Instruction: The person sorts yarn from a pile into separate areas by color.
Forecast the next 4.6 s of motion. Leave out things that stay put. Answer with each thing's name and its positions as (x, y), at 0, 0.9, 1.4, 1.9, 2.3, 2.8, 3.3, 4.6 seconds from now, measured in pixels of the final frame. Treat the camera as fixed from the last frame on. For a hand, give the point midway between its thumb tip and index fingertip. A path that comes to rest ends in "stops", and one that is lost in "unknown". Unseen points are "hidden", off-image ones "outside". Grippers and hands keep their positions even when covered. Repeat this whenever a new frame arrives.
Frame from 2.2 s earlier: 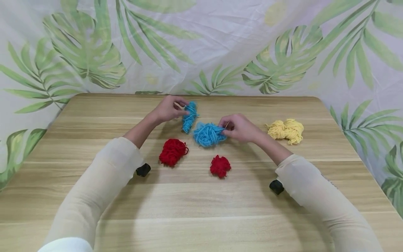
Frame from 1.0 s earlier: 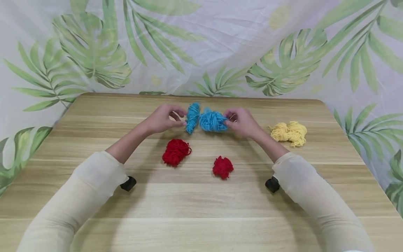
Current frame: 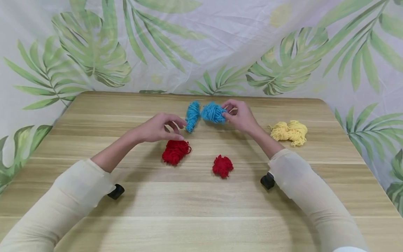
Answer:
large red yarn ball: (176, 152) (176, 152) (176, 150) (178, 149) (178, 148) (178, 147) (171, 144) (150, 138)
left hand: (177, 133) (172, 146) (171, 149) (171, 148) (172, 147) (171, 146) (164, 143) (143, 136)
right hand: (214, 112) (208, 111) (205, 116) (205, 119) (207, 118) (211, 122) (213, 134) (213, 151)

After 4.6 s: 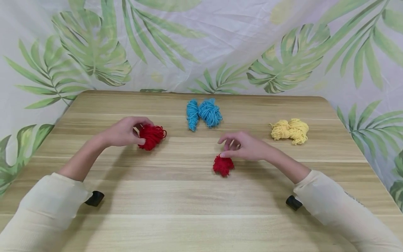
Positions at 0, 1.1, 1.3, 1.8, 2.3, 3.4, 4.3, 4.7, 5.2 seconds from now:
large red yarn ball: (150, 137) (129, 137) (125, 138) stops
small red yarn ball: (223, 165) (223, 162) (223, 161) (222, 161) (221, 158) (196, 148) (178, 145) (173, 144) (164, 143)
left hand: (144, 135) (122, 135) (118, 136) (117, 137) (119, 136) (120, 139) stops
right hand: (213, 150) (214, 160) (215, 159) (214, 160) (213, 157) (188, 147) (170, 144) (165, 143) (157, 142)

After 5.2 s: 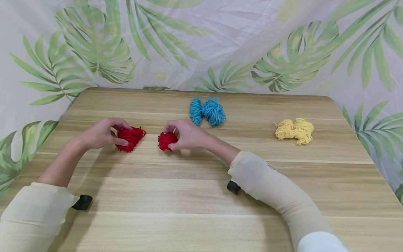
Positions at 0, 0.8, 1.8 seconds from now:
small red yarn ball: (167, 141) (156, 139) (147, 141)
right hand: (160, 140) (150, 138) (140, 141)

